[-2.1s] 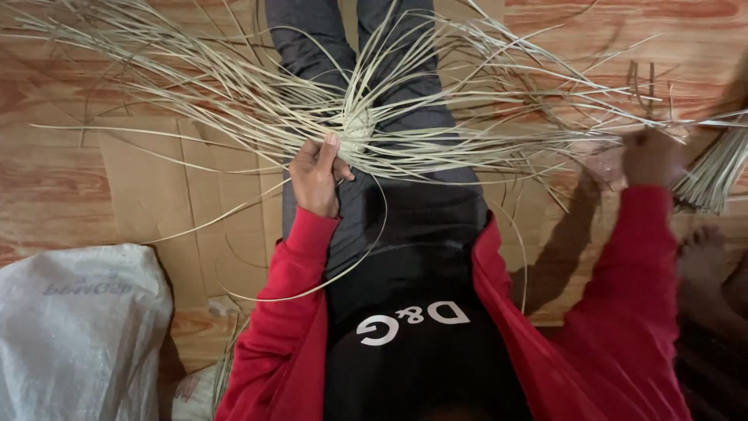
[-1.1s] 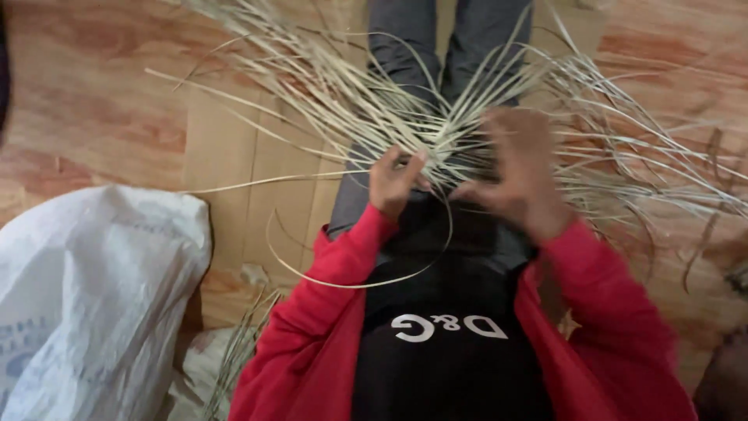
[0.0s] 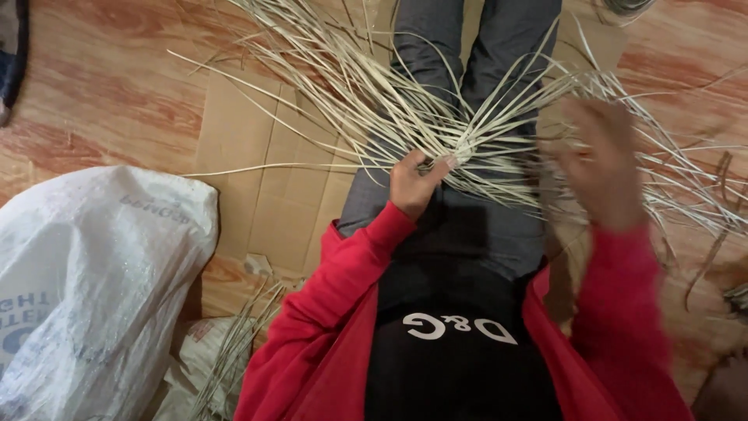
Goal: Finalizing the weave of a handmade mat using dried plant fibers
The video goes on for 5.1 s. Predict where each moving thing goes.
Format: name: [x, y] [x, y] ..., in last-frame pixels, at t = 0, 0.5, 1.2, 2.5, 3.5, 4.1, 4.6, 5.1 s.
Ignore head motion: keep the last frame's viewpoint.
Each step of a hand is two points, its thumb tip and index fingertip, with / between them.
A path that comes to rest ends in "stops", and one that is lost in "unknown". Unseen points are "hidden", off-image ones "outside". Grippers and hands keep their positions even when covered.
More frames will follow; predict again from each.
partly woven fiber mat: [463, 146] [452, 156] [457, 151] [458, 160] [457, 173] [459, 160] stops
single dried fiber strand: hidden hidden hidden hidden hidden [609, 9] outside [559, 97]
left hand: [449, 163]/[441, 168] [440, 156]/[442, 160] [442, 157]/[438, 161] [440, 161]/[436, 169] [447, 170]/[438, 184] [419, 168]/[423, 169] [477, 184]/[486, 174] [525, 206]/[533, 206]
right hand: [553, 146]/[565, 104] [456, 171]/[460, 166] [502, 182]/[505, 181] [658, 234]/[657, 233] [664, 42]/[680, 15] [631, 40]/[624, 37] [684, 65]/[681, 63] [553, 222]/[561, 223]

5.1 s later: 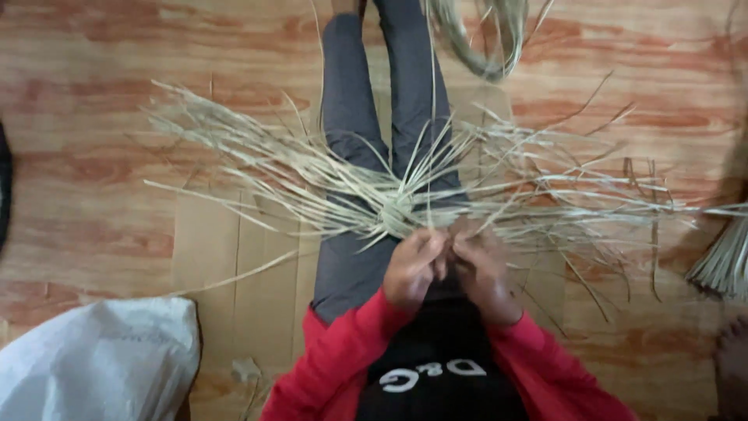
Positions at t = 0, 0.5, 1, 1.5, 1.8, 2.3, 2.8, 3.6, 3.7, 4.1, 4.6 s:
single dried fiber strand: [431, 152] [426, 200] [428, 225] [377, 222] [364, 219] [435, 234] [412, 215] [417, 215] [402, 215] [370, 229] [385, 204]
left hand: [440, 237]/[447, 235] [421, 264]/[424, 264] [347, 254]/[351, 265] [195, 242]/[192, 238] [173, 247]/[169, 245] [312, 242]/[316, 240] [400, 243]/[404, 238] [307, 223]/[307, 220] [259, 217]/[255, 215] [140, 243]/[141, 239] [400, 238]/[399, 231]
right hand: [458, 242]/[465, 241] [447, 246]/[426, 233] [514, 203]/[503, 202] [531, 190]/[520, 180] [542, 189]/[533, 180] [601, 189]/[638, 182] [408, 242]/[407, 248] [518, 208]/[525, 212] [528, 208]/[537, 213] [579, 210]/[586, 216] [404, 236]/[403, 224]

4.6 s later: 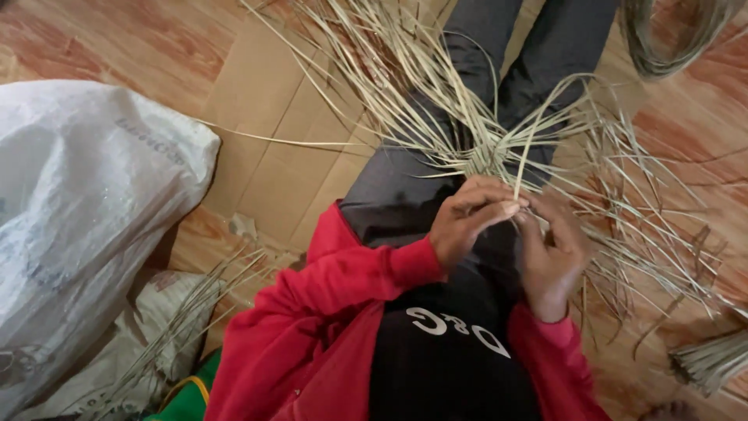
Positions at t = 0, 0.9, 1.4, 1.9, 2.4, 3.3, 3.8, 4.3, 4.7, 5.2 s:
single dried fiber strand: [522, 164] [457, 219] [424, 215] [384, 200] [439, 231] [489, 192] [469, 134] [479, 138] [480, 137] [499, 194]
left hand: [518, 211]/[519, 202] [120, 76]/[120, 66] [382, 175]/[386, 161] [451, 225]/[440, 225] [424, 223]/[422, 221] [483, 190]/[482, 190] [440, 141]/[449, 124] [469, 142]/[471, 137] [465, 142]/[468, 138] [461, 146]/[465, 140]
right hand: [516, 209]/[525, 196] [519, 240]/[519, 240] [457, 228]/[459, 230] [463, 235]/[464, 229] [607, 294]/[613, 303] [511, 187]/[509, 192] [493, 133]/[499, 137] [489, 137]/[494, 138] [483, 139]/[487, 134] [471, 134]/[471, 138]

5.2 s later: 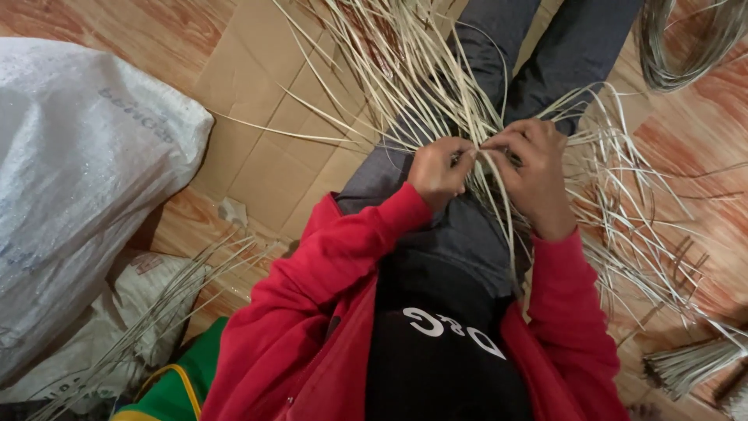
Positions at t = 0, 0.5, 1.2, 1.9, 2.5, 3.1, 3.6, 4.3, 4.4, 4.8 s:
partly woven fiber mat: [485, 161] [482, 156] [485, 154] [484, 154] [491, 152] [494, 152] [516, 144] [529, 168] [529, 168] [532, 158]
single dried fiber strand: [505, 205] [466, 265] [467, 309] [447, 307] [437, 293] [433, 305] hidden hidden hidden hidden
left hand: [469, 152]/[473, 147] [468, 146]/[476, 151] [471, 151]/[475, 146] [475, 147]/[472, 150] [460, 164]/[463, 142] [465, 142]/[459, 145] [480, 149]/[477, 156] [489, 169]/[489, 176] [491, 174]/[489, 177] [486, 162]/[487, 166]
right hand: [484, 142]/[484, 146] [477, 152]/[479, 155] [477, 129]/[479, 135] [480, 157]/[489, 160] [480, 175]/[478, 162] [487, 183]/[487, 164] [587, 281]/[596, 271] [513, 182]/[519, 182] [513, 182]/[521, 184] [599, 236]/[598, 237]

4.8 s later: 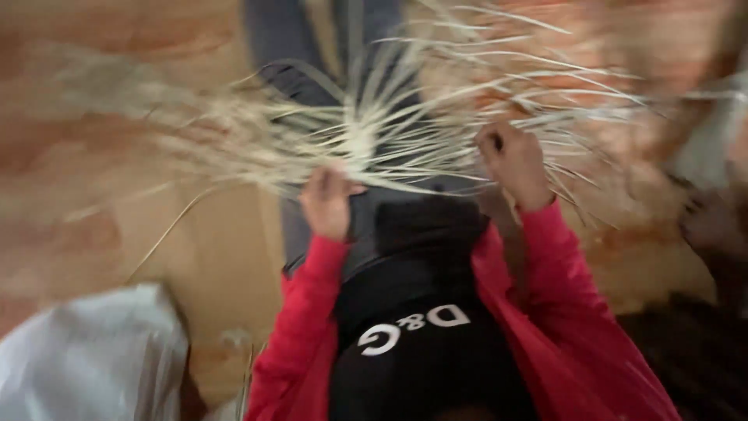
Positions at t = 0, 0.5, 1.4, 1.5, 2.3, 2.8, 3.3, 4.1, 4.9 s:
partly woven fiber mat: [356, 146] [353, 151] [373, 164] [373, 164] [373, 164] [373, 164] [373, 164] [373, 164] [379, 154]
left hand: [340, 169]/[344, 170] [324, 163]/[313, 170] [536, 217]/[544, 219] [513, 221]/[520, 218] [417, 189]/[409, 197] [358, 177]/[353, 184] [333, 192]/[334, 191] [446, 203]/[452, 199] [393, 160]/[387, 178]
right hand: [479, 142]/[480, 142] [551, 166]/[551, 163] [614, 251]/[608, 250] [600, 228]/[599, 226] [511, 193]/[509, 193] [522, 186]/[523, 185] [591, 177]/[596, 172] [488, 201]/[478, 195] [514, 174]/[508, 172]

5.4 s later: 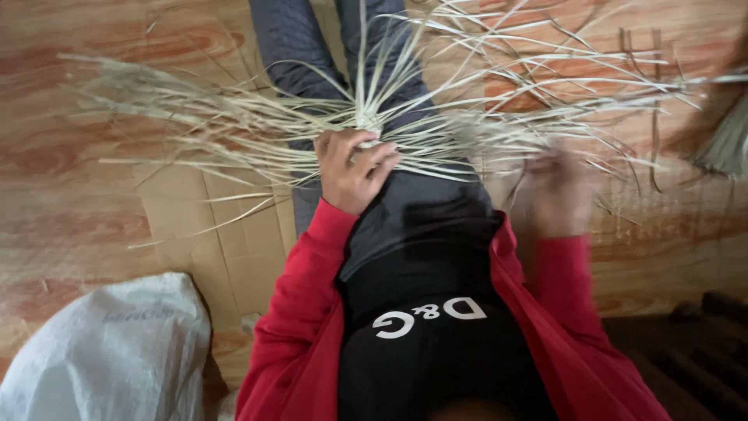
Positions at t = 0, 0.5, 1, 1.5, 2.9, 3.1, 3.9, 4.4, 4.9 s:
partly woven fiber mat: [366, 131] [335, 154] [334, 161] [330, 164] [333, 164] [330, 164] [344, 152] [314, 172] [314, 170]
left hand: [395, 150]/[389, 145] [324, 182]/[311, 167] [326, 165]/[332, 160] [327, 177]/[330, 163] [329, 179]/[329, 173] [327, 176]/[332, 174] [334, 164]/[339, 157] [313, 190]/[310, 189] [352, 224]/[352, 227]
right hand: [562, 152]/[563, 151] [504, 134]/[571, 111] [356, 176]/[358, 175] [341, 182]/[344, 172] [302, 147]/[310, 146] [315, 69]/[312, 71] [424, 223]/[421, 217] [499, 174]/[518, 142] [381, 213]/[378, 213]

